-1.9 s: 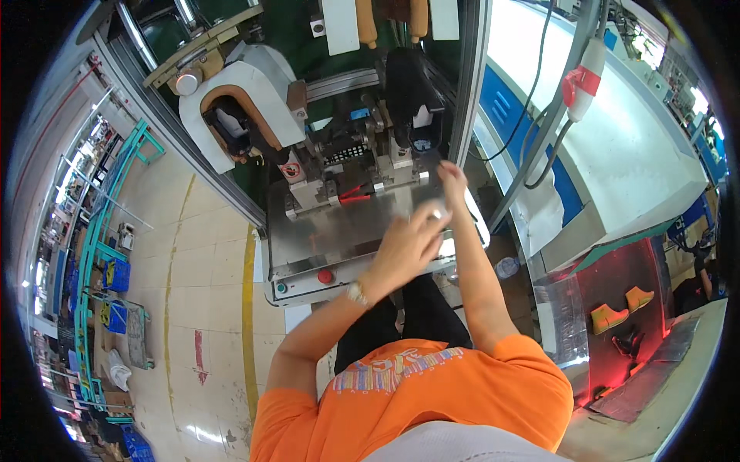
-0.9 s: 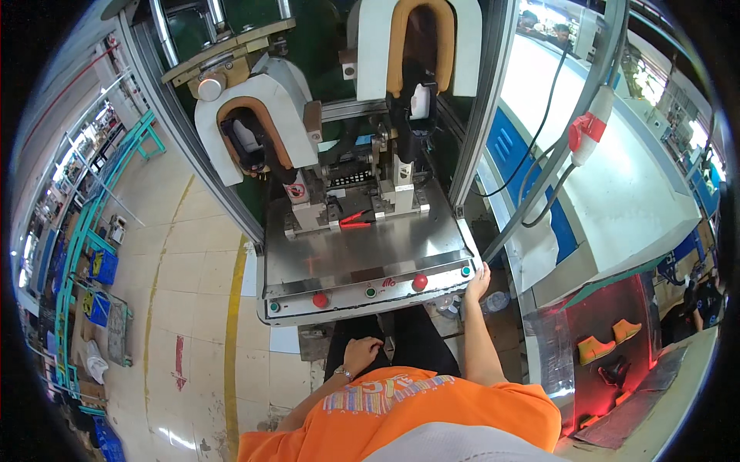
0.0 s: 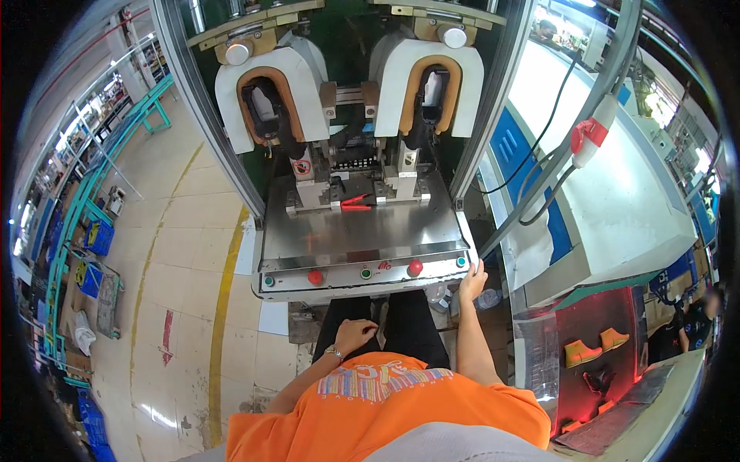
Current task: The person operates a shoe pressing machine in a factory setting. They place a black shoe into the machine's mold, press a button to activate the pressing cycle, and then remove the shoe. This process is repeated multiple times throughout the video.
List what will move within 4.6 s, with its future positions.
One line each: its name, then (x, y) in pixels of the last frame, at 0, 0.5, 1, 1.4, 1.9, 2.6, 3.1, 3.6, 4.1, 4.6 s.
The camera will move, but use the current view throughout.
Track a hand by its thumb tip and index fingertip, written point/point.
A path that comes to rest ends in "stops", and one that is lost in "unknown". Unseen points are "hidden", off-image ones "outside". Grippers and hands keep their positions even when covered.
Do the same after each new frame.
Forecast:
black leather boot upper: (271, 113) (271, 113) (271, 113) (271, 113) (268, 113) (415, 240) (466, 315) (494, 341) (553, 347) (595, 319)
left hand: (374, 331)/(375, 329) (372, 331)/(372, 330) (374, 332)/(373, 330) (372, 333)/(372, 332) (368, 331)/(372, 326) (358, 263)/(374, 245) (454, 299)/(453, 292) (472, 308)/(477, 312) (407, 268)/(410, 275) (343, 246)/(352, 255)
right hand: (473, 264)/(482, 260) (475, 267)/(481, 262) (478, 266)/(485, 261) (473, 253)/(482, 247) (261, 86)/(264, 71) (442, 175)/(436, 167) (458, 363)/(485, 336) (514, 370)/(518, 358) (579, 356)/(578, 354) (556, 325)/(566, 330)

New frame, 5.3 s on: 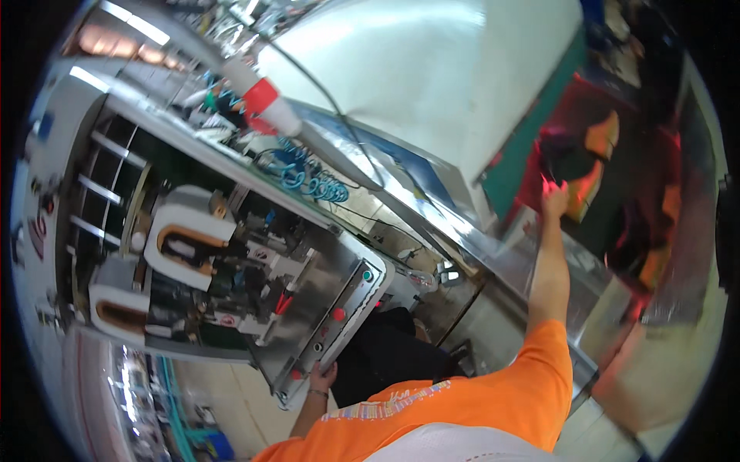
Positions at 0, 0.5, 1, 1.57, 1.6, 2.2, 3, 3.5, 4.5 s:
black leather boot upper: (562, 157) (550, 148) (550, 148) hidden hidden hidden hidden hidden hidden
black leather boot upper: (194, 251) (194, 251) (194, 251) (194, 251) (194, 251) (194, 251) (252, 318) (425, 307) (560, 116)
black leather boot upper: (635, 240) (635, 240) (635, 240) (635, 240) (635, 240) (635, 240) (635, 240) (635, 240) (626, 224)
left hand: (314, 360)/(322, 358) (320, 364)/(326, 363) (326, 363)/(331, 363) (330, 362)/(336, 361) (330, 362)/(336, 361) (330, 361)/(337, 357) (294, 349)/(244, 337) (388, 308)/(400, 296) (360, 355)/(365, 351)
right hand: (546, 184)/(551, 184) (530, 191)/(528, 175) (525, 222)/(526, 228) (374, 263)/(379, 268) (368, 263)/(373, 269) (211, 247)/(208, 242) (188, 338)/(175, 333) (429, 340)/(434, 336) (602, 220)/(609, 216)

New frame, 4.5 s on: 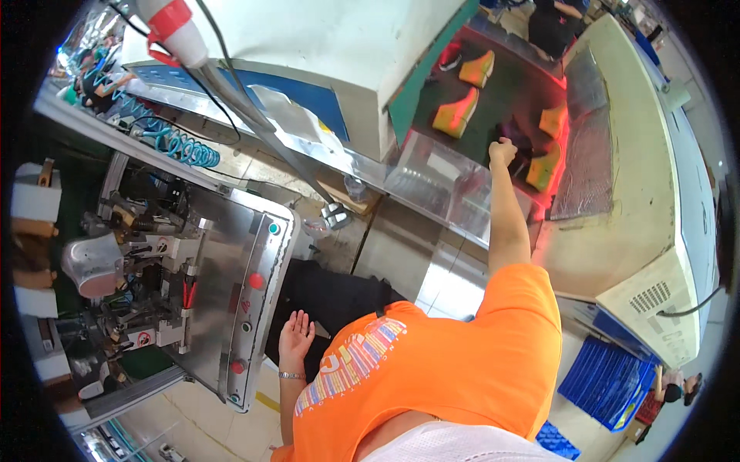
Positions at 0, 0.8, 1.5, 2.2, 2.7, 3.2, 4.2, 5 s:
black leather boot upper: (515, 146) (508, 130) (260, 278) (120, 367) (88, 286) (101, 274) (86, 290) (85, 278)
left hand: (291, 317)/(293, 312) (305, 318)/(303, 311) (264, 261)/(281, 240) (123, 323)/(123, 311) (85, 272)/(83, 264) (104, 269)/(104, 260) (158, 286)/(122, 278) (171, 285)/(135, 273)
right hand: (494, 142)/(499, 138) (518, 117)/(514, 115) (334, 260)/(302, 224) (125, 251)/(131, 244) (66, 215)/(71, 213) (86, 208)/(92, 209) (162, 225)/(156, 228) (166, 224)/(162, 226)

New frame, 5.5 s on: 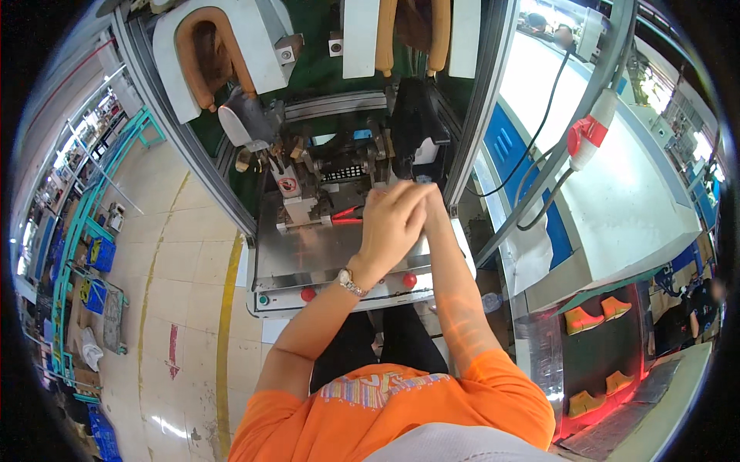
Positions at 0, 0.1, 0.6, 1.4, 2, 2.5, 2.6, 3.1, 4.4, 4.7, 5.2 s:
black leather boot upper: (417, 129) (417, 130) (417, 130) (412, 109) stops
black leather boot upper: hidden hidden hidden hidden hidden hidden hidden hidden (579, 353) (585, 351) (510, 318)
left hand: (423, 204)/(432, 187) (424, 205)/(431, 185) (436, 218)/(438, 183) (386, 346)/(389, 340) (385, 345)/(387, 340) (389, 351)/(391, 347) (389, 351)/(391, 346) (385, 347)/(383, 345) (309, 305)/(317, 310) (339, 319)/(345, 323) (486, 311)/(511, 320)
right hand: (422, 160)/(418, 156) (419, 165)/(414, 162) (418, 171)/(414, 169) (456, 271)/(476, 259) (457, 265)/(474, 256) (458, 267)/(475, 257) (459, 266)/(475, 257) (465, 266)/(474, 261) (591, 349)/(585, 343) (597, 352)/(599, 349) (520, 358)/(528, 342)

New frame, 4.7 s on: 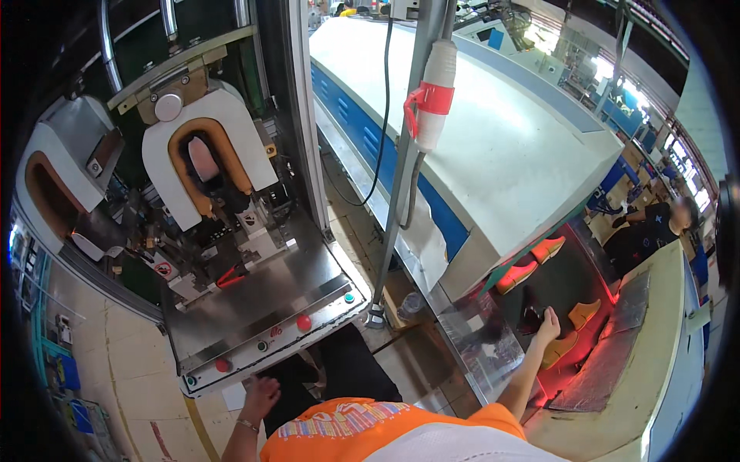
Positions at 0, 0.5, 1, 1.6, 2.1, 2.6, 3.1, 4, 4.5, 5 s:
black leather boot upper: (532, 314) (402, 360) (219, 343) (141, 325) (104, 255) (116, 229) (114, 237) (105, 233) stops
left hand: (261, 378)/(270, 380) (362, 347)/(403, 341) (262, 342)/(244, 316) (125, 310)/(128, 302) (92, 246)/(96, 243) (97, 222)/(99, 217) (102, 240)/(102, 235) (120, 296)/(106, 270) (127, 302)/(112, 274) (128, 305)/(114, 275)
right hand: (546, 310)/(548, 306) (420, 385)/(416, 371) (281, 315)/(271, 301) (171, 264)/(168, 266) (121, 215)/(117, 216) (127, 188)/(126, 183) (136, 202)/(138, 199) (166, 241)/(165, 242) (167, 245)/(168, 249) (168, 247)/(168, 250)

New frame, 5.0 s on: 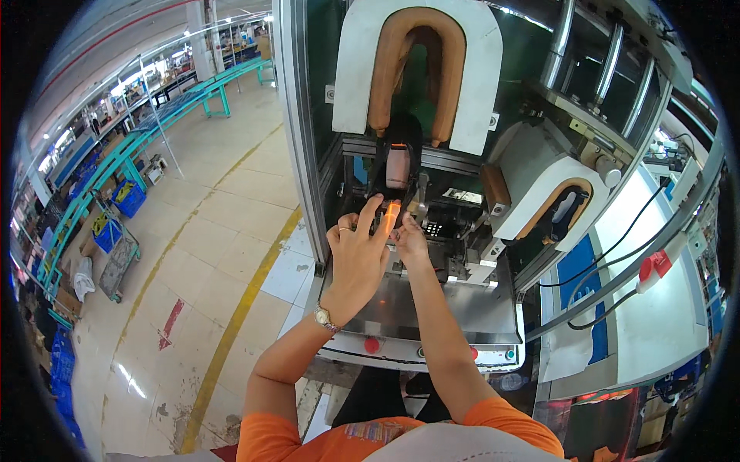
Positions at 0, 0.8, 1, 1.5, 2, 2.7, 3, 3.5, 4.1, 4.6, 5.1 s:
black leather boot upper: (562, 213) (562, 213) (562, 213) (562, 213) (562, 213) (562, 213) (562, 213) (562, 213) (582, 297) (571, 440) (555, 415)
black leather boot upper: (398, 164) (396, 160) (399, 158) (395, 160) (395, 158) (393, 161) (394, 167) (401, 180) stops
left hand: (376, 246)/(392, 211) (400, 245)/(399, 201) (398, 241)/(402, 201) (388, 242)/(398, 204) (386, 237)/(396, 202) (393, 239)/(396, 203) (388, 237)/(393, 205) (298, 330)/(283, 318) (313, 329)/(295, 324) (316, 325)/(299, 316) (517, 434)/(539, 400)
right hand: (406, 213)/(402, 215) (400, 211)/(392, 212) (406, 210)/(399, 208) (400, 214)/(396, 218) (396, 215)/(392, 216) (402, 216)/(398, 217) (412, 243)/(411, 236) (594, 276)/(606, 261) (602, 312)/(612, 309) (578, 444)/(583, 439) (580, 401)/(583, 396)

